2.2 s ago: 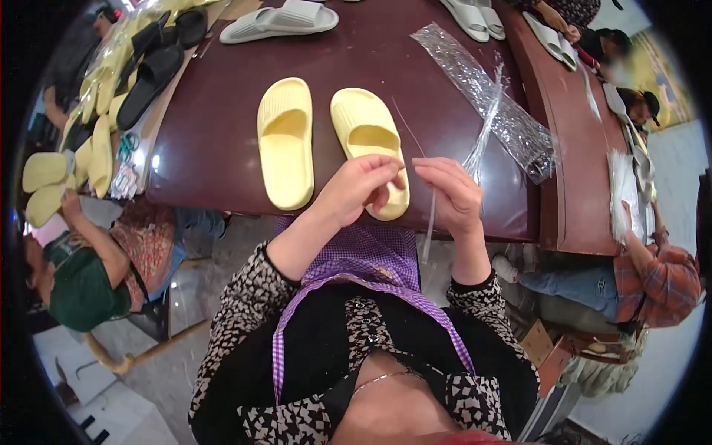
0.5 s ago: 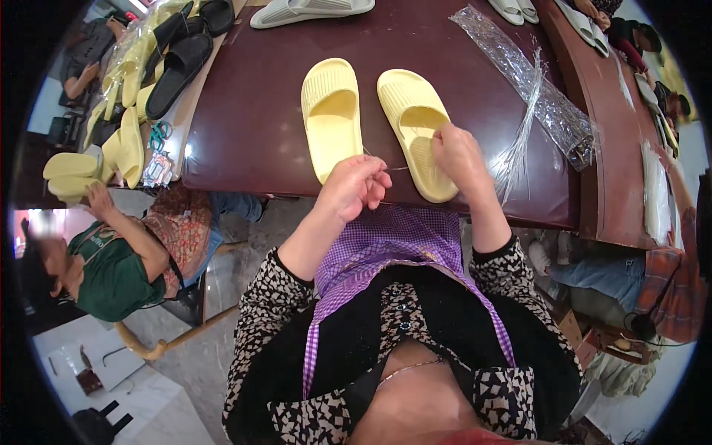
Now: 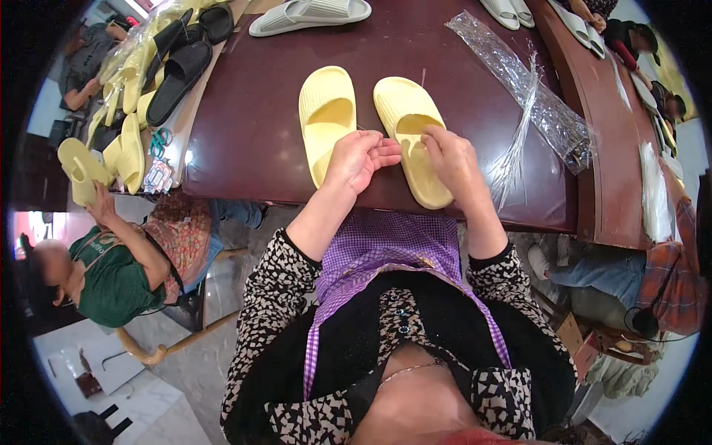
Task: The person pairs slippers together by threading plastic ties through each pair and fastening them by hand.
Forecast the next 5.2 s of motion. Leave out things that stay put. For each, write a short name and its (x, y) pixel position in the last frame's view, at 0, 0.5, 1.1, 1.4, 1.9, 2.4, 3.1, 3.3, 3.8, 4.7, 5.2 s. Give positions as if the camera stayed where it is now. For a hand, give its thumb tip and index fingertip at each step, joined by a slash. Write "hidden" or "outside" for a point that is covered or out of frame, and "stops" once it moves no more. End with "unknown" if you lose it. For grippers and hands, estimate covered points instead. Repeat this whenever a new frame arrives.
yellow slipper: (328, 120) (328, 120) (328, 120) (328, 120) (324, 132) (343, 141) (351, 153) (352, 155) (354, 154) (360, 151) (364, 152)
thin clear plastic tie: (409, 135) (397, 121) (393, 118) (361, 89) (348, 91) (365, 96) (359, 85) (367, 77) (382, 77) stops
left hand: (376, 132)/(382, 135) (377, 125)/(386, 130) (363, 115)/(370, 123) (341, 115)/(348, 124) (342, 112)/(350, 125) (365, 117)/(370, 120) (343, 84)/(347, 82) (361, 72)/(364, 70) (382, 80)/(385, 78) stops
right hand: (429, 134)/(431, 125) (416, 79)/(425, 81) (410, 68)/(413, 69) (361, 52)/(361, 52) (329, 77)/(328, 77) (347, 86)/(348, 88) (371, 81)/(367, 80) (376, 84)/(372, 83) (388, 77)/(386, 76) (396, 78)/(392, 75) (394, 81)/(391, 79)

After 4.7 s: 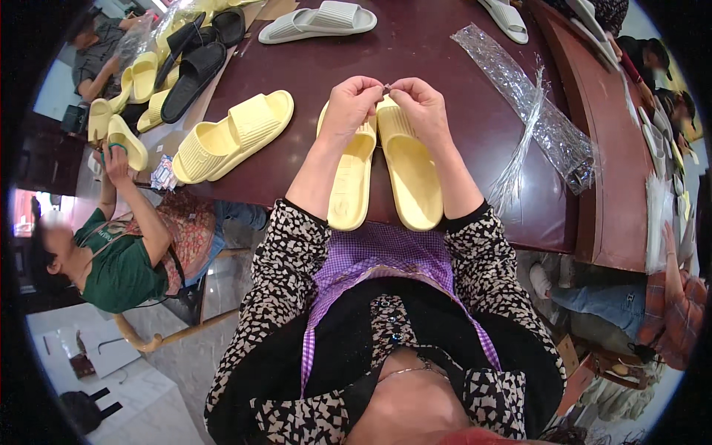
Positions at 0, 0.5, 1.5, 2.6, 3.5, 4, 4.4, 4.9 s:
yellow slipper: (349, 167) (353, 167) (352, 162) (615, 121) (636, 152) stops
yellow slipper: (411, 167) (414, 167) (415, 170) (638, 143) (637, 187) stops
yellow slipper: (214, 146) (214, 146) (214, 146) (214, 146) (299, 135) (309, 156) (340, 146) (340, 146)
yellow slipper: (255, 126) (255, 126) (255, 126) (255, 126) (369, 121) (411, 165) (392, 159) (392, 159)
bundle of clear plastic ties: (526, 136) (526, 136) (526, 136) (526, 136) (526, 136) (526, 136) (526, 136) (509, 157)
left hand: (381, 88)/(383, 88) (381, 90)/(381, 89) (381, 101)/(382, 94) (246, 156)/(248, 153) (251, 155)/(259, 148) (254, 108)/(259, 99) (295, 104)/(295, 93) (320, 142)/(323, 130)
right hand: (395, 93)/(391, 90) (392, 95)/(390, 93) (393, 96)/(391, 95) (639, 133)/(647, 128) (407, 131)/(397, 128) (454, 106)/(445, 105) (523, 124)/(525, 123) (516, 118)/(523, 120)

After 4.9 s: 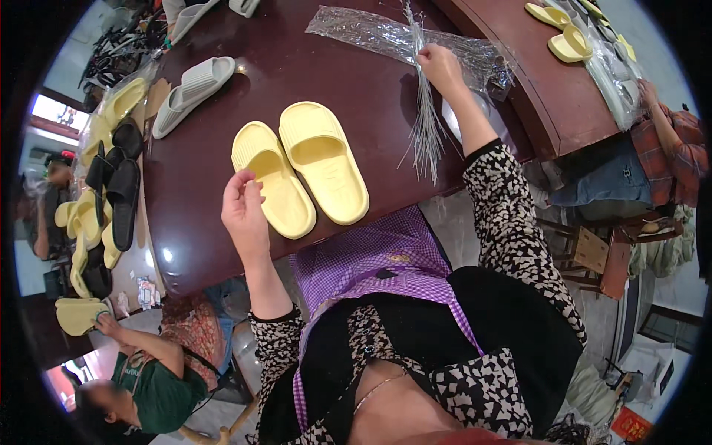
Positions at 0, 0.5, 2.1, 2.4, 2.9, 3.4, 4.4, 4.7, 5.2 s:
thin clear plastic tie: hidden hidden (202, 184) (249, 207) (348, 240) (327, 212) (318, 144) (312, 135) (256, 131)
bundle of clear plastic ties: (424, 89) (430, 96) (414, 92) (364, 85) stops
left hand: (252, 183)/(249, 170) (273, 190)/(271, 176) (215, 175)/(217, 172) (264, 204)/(269, 201) (306, 229)/(315, 227) (296, 215)/(304, 212) (282, 157)/(286, 157) (279, 153)/(284, 153) (279, 151)/(285, 150)
right hand: (417, 58)/(424, 56) (420, 64)/(429, 64) (405, 85)/(402, 78) (345, 176)/(336, 164) (359, 208)/(357, 201) (344, 192)/(345, 190) (333, 94)/(341, 97) (315, 97)/(324, 95) (255, 124)/(253, 125)

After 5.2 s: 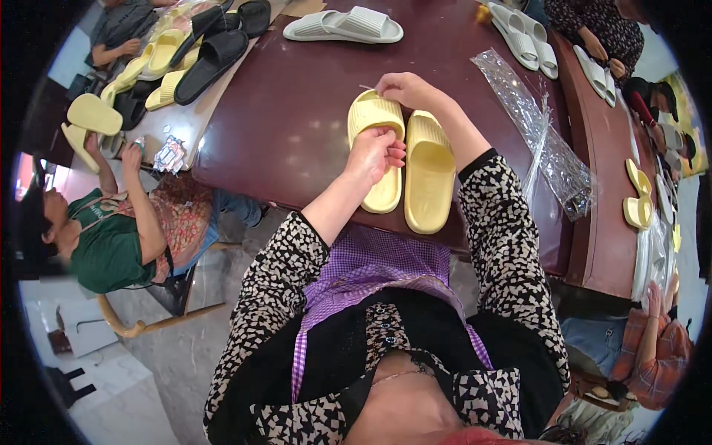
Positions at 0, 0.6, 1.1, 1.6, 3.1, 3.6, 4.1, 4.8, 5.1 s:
yellow slipper: (376, 150) (376, 149) (376, 149) (371, 177) (380, 176) stops
yellow slipper: (429, 170) (429, 170) (429, 170) (426, 185) (421, 195) stops
thin clear plastic tie: (384, 100) (393, 95) (403, 89) (407, 89) (414, 112) (413, 113) (410, 118) stops
left hand: (392, 131)/(397, 134) (389, 128)/(395, 130) (387, 132)/(393, 132) (408, 106)/(410, 101) (407, 106)/(407, 106) (406, 108)/(406, 108) (403, 113)/(404, 114) (406, 117)/(404, 116) (405, 122)/(404, 122)
right hand: (386, 93)/(382, 92) (393, 88)/(390, 84) (408, 88)/(407, 85) (418, 101)/(414, 97) (423, 120)/(422, 120) (422, 121)/(421, 121) (417, 127)/(415, 126) stops

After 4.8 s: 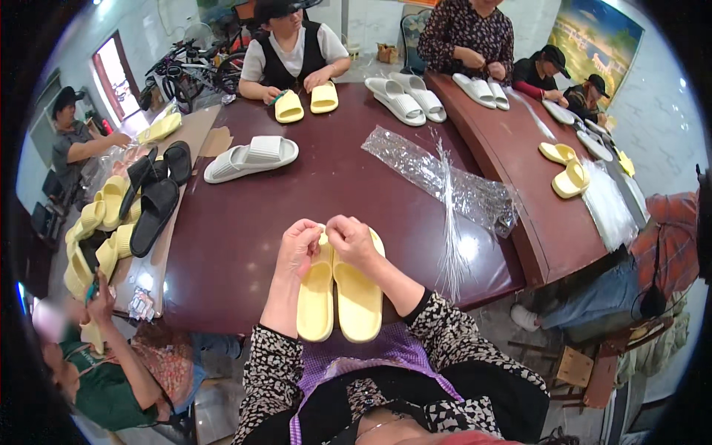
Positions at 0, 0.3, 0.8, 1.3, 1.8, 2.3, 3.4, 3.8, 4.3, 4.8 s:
yellow slipper: (316, 289) (316, 291) (309, 283) (313, 276) (440, 164) (520, 148) stops
yellow slipper: (359, 288) (357, 289) (358, 282) (356, 264) (479, 177) (544, 159) stops
yellow slipper: hidden hidden hidden hidden hidden (167, 246) (167, 246) (171, 248) (185, 245) (317, 201)
yellow slipper: hidden hidden hidden hidden hidden hidden (175, 276) (177, 281) (193, 275) (331, 251)
left hand: (318, 228)/(316, 228) (320, 233)/(318, 234) (260, 235)/(260, 227) (272, 239)/(275, 233) (265, 237)/(269, 233) (187, 273)/(204, 185) (151, 247)/(129, 222) (161, 289)/(161, 287) (194, 292)/(189, 283) (328, 286)/(311, 268)
right hand: (331, 231)/(332, 230) (329, 232)/(329, 232) (349, 276)/(349, 272) (324, 259)/(339, 263) (472, 163)/(475, 161) (481, 212)/(476, 210) (384, 267)/(380, 264) (377, 275)/(375, 271) (373, 271)/(370, 267) (349, 274)/(345, 262)

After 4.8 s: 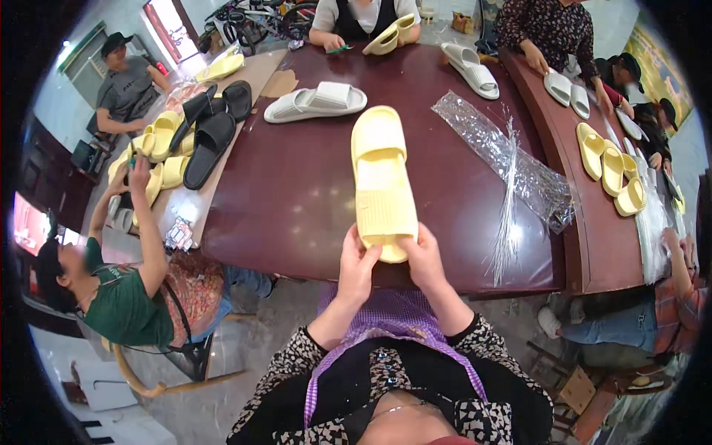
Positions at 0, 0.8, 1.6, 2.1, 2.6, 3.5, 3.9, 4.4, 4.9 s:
yellow slipper: (379, 156) (315, 217) (369, 211) stops
yellow slipper: (386, 209) (392, 252) (432, 232) stops
thin clear plastic tie: hidden hidden hidden hidden hidden hidden (483, 190) (485, 178) (474, 222)
bundle of clear plastic ties: (508, 198) (508, 198) (508, 198) (508, 198) (509, 198) (497, 222) (496, 218) (498, 217) (511, 218)
left hand: (375, 244)/(361, 222) (272, 207)/(278, 201) (337, 199)/(329, 184) (362, 231)/(361, 215) (376, 243)/(377, 227) (467, 201)/(467, 187) (483, 187)/(485, 186) (474, 184)/(475, 186) (470, 184)/(470, 185)
right hand: (398, 235)/(397, 223) (450, 251)/(449, 240) (466, 197)/(471, 188) (518, 195)/(522, 197) (518, 166)/(523, 173) (489, 172)/(488, 171) (484, 175)/(484, 171) (485, 192)/(500, 195) (504, 183)/(505, 189)

